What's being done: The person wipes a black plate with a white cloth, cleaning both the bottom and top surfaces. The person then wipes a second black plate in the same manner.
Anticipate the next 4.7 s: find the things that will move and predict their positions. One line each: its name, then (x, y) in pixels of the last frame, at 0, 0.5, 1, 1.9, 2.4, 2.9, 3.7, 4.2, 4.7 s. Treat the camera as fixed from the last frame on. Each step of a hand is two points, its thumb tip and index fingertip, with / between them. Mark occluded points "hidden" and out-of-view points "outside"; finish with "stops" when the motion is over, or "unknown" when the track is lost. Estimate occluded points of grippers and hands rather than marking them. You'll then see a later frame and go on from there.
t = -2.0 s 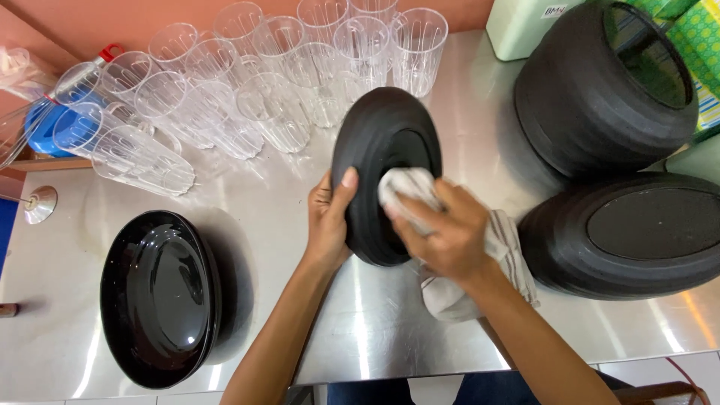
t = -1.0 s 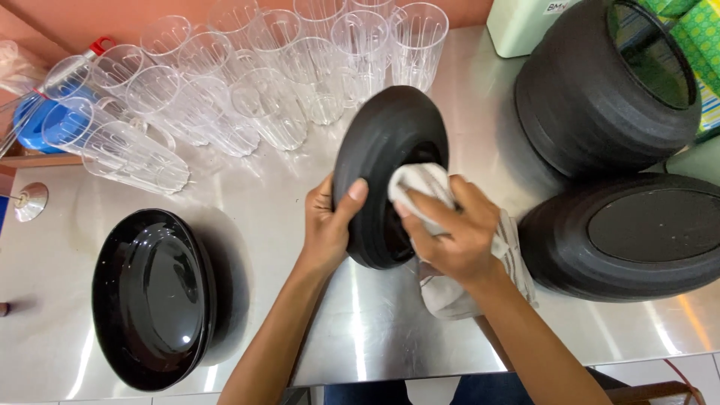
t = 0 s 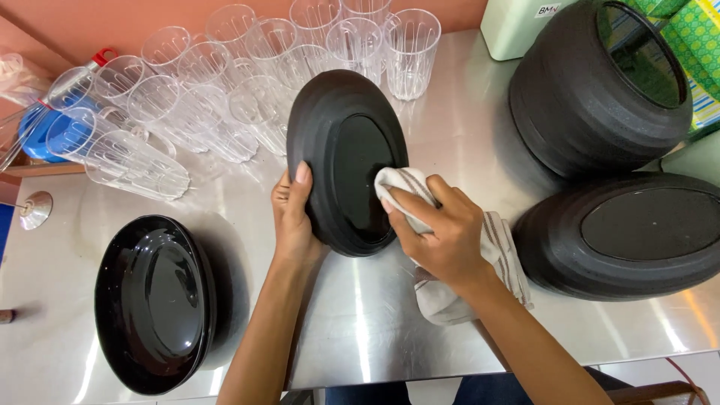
black oval plate: (347, 162) (352, 166) (355, 167) (354, 166) (357, 168) stops
left hand: (305, 158)/(321, 162) (312, 157)/(328, 161) (321, 162)/(334, 167) (318, 167)/(330, 172) (324, 163)/(337, 167) (324, 165)/(335, 171) (335, 170)/(346, 179) (335, 169)/(344, 177) (327, 164)/(338, 173)
right hand: (394, 198)/(388, 197) (396, 194)/(393, 193) (396, 193)/(390, 190) (387, 201)/(381, 200) (393, 194)/(389, 193) (382, 213)/(380, 211) (390, 200)/(385, 201) stops

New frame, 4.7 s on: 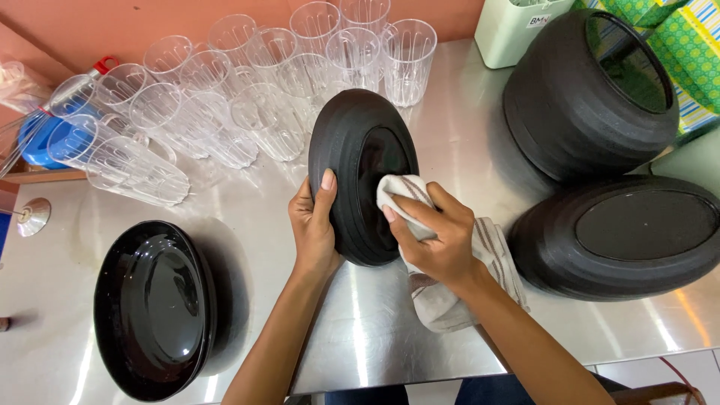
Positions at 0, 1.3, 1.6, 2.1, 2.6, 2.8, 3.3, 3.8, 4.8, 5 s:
black oval plate: (362, 177) (393, 183) (391, 185) (369, 178) (372, 183) (378, 186) (357, 192) (376, 206) (399, 189) (370, 189)
white cloth with brown stripes: (452, 256) (452, 249) (452, 249) (450, 262) (455, 263) (456, 248) (441, 252) (427, 311) (441, 296) (436, 297)
left hand: (330, 169)/(341, 179) (378, 214)/(371, 224) (380, 214)/(370, 227) (341, 174)/(348, 195) (339, 178)/(347, 195) (348, 175)/(357, 186) (327, 170)/(340, 178) (351, 177)/(370, 176) (321, 191)/(377, 167) (292, 205)/(364, 171)
right hand: (391, 203)/(383, 203) (425, 193)/(426, 188) (429, 185)/(437, 177) (383, 215)/(380, 209) (388, 223)/(380, 219) (412, 188)/(409, 184) (416, 197)/(418, 189) (367, 272)/(391, 219) (453, 244)/(465, 208) (420, 236)/(430, 208)

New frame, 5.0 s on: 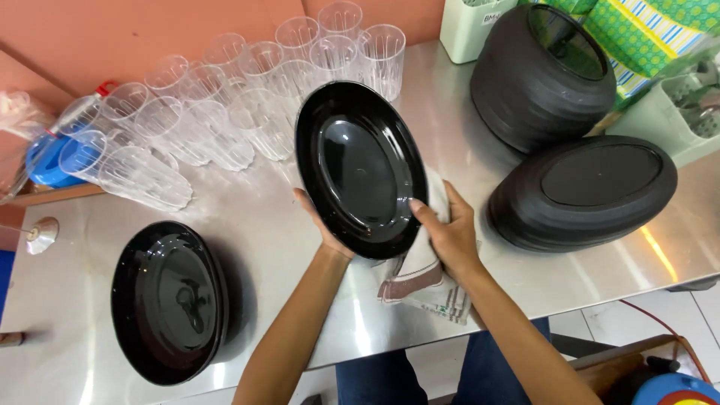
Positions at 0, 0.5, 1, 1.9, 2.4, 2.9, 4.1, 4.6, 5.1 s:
black oval plate: (361, 170) (351, 169) (379, 172) (410, 192) (399, 175) (379, 164) (363, 161) (379, 171) (380, 166)
white cloth with brown stripes: (429, 259) (437, 253) (406, 246) (377, 261) (390, 270) (388, 281) (384, 270) (375, 268) (411, 242)
left hand: (293, 188)/(354, 158) (280, 184)/(334, 157) (297, 196)/(351, 186) (344, 192)/(381, 214) (348, 213)/(387, 223) (330, 192)/(372, 180) (299, 177)/(359, 183) (299, 185)/(355, 178) (324, 189)/(380, 170)
right hand: (409, 206)/(416, 181) (446, 222)/(456, 217) (359, 207)/(359, 197) (358, 202)/(351, 207) (356, 225)/(352, 232) (352, 239)/(351, 255) (341, 231)/(341, 218) (349, 219)/(333, 207) (402, 194)/(387, 179)

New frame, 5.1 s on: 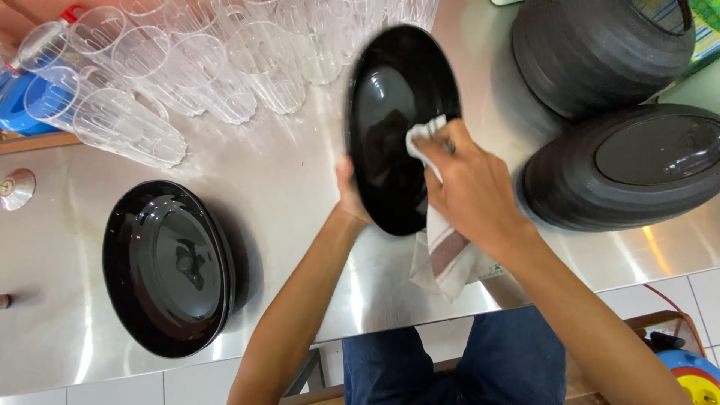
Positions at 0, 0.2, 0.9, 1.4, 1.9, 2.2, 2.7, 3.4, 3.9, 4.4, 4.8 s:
black oval plate: (404, 129) (397, 129) (386, 125) (395, 125) (398, 130) (383, 124) (417, 139) (419, 142) (415, 146) (414, 145) (384, 126)
white cloth with brown stripes: (441, 219) (438, 225) (439, 236) (433, 240) (426, 222) (434, 231) (441, 229) (468, 269) (474, 269) (488, 257) (480, 276)
left hand: (339, 154)/(403, 134) (326, 144)/(389, 127) (323, 139)/(381, 122) (333, 144)/(389, 135) (333, 150)/(397, 140) (322, 142)/(375, 124) (389, 171)/(408, 141) (385, 184)/(410, 151) (365, 181)/(416, 156) (362, 167)/(410, 148) (340, 158)/(380, 137)
right hand: (434, 165)/(416, 146) (395, 170)/(378, 160) (396, 189)/(378, 177) (385, 199)/(361, 184) (382, 193)/(346, 161) (397, 218)/(361, 188) (434, 202)/(405, 167) (441, 245)/(406, 218) (454, 237)/(418, 220) (454, 227)/(420, 210) (422, 243)/(387, 217)

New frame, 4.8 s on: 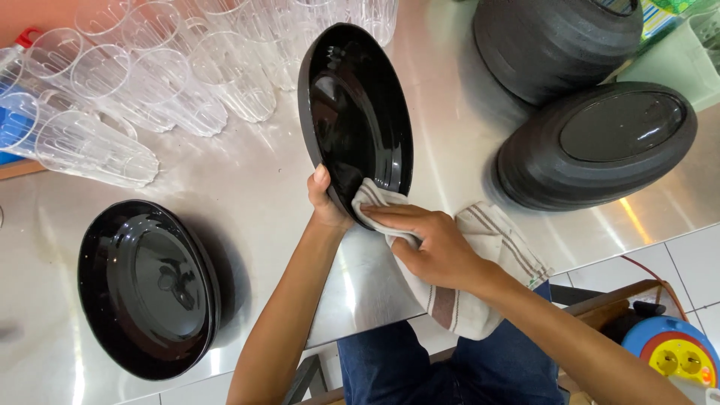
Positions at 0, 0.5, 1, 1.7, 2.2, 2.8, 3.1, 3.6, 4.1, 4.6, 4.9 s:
black oval plate: (356, 126) (371, 131) (356, 123) (371, 124) (352, 119) (357, 121) (377, 130) (344, 118) (358, 122) (363, 126) (364, 130)
white cloth with brown stripes: (459, 264) (457, 229) (456, 258) (448, 276) (439, 276) (430, 274) (440, 275) (434, 273) (428, 271) (432, 263) (441, 272)
left hand: (315, 162)/(353, 137) (330, 166)/(374, 144) (310, 168)/(353, 134) (326, 173)/(370, 144) (310, 167)/(351, 136) (325, 171)/(372, 156) (360, 176)/(362, 135) (300, 159)/(335, 127) (321, 192)/(379, 179) (303, 163)/(355, 137) (299, 153)/(350, 130)
right hand: (401, 237)/(364, 215) (421, 192)/(382, 162) (403, 237)/(351, 210) (405, 255)/(360, 217) (398, 256)/(358, 219) (385, 253)/(350, 204) (395, 244)/(362, 204) (386, 254)/(351, 212) (376, 256)/(342, 208) (383, 234)/(338, 197) (396, 239)/(350, 207)

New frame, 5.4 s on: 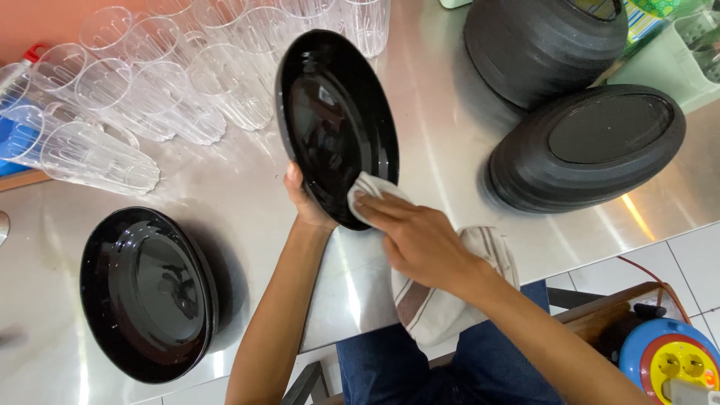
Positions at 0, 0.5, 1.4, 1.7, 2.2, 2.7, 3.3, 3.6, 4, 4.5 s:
black oval plate: (338, 129) (355, 136) (362, 141) (377, 145) (333, 134) (344, 133) (388, 214) (389, 205) (368, 166) (349, 153)
white cloth with brown stripes: (439, 268) (443, 258) (450, 277) (456, 258) (449, 274) (457, 262) (524, 215) (520, 216) (501, 237) (446, 236)
left hand: (286, 161)/(335, 130) (308, 166)/(352, 142) (324, 171)/(358, 148) (328, 165)/(373, 143) (323, 170)/(342, 139) (275, 163)/(315, 112) (311, 185)/(329, 180) (333, 163)/(376, 166) (297, 128)/(361, 121) (262, 155)/(336, 118)
right hand: (394, 231)/(354, 208) (399, 221)/(365, 190) (409, 245)/(376, 211) (428, 209)/(396, 172) (429, 178)/(402, 183) (426, 172)/(419, 169) (465, 128)/(446, 124) (456, 148)/(458, 104) (447, 172)/(434, 158) (414, 181)/(406, 168)

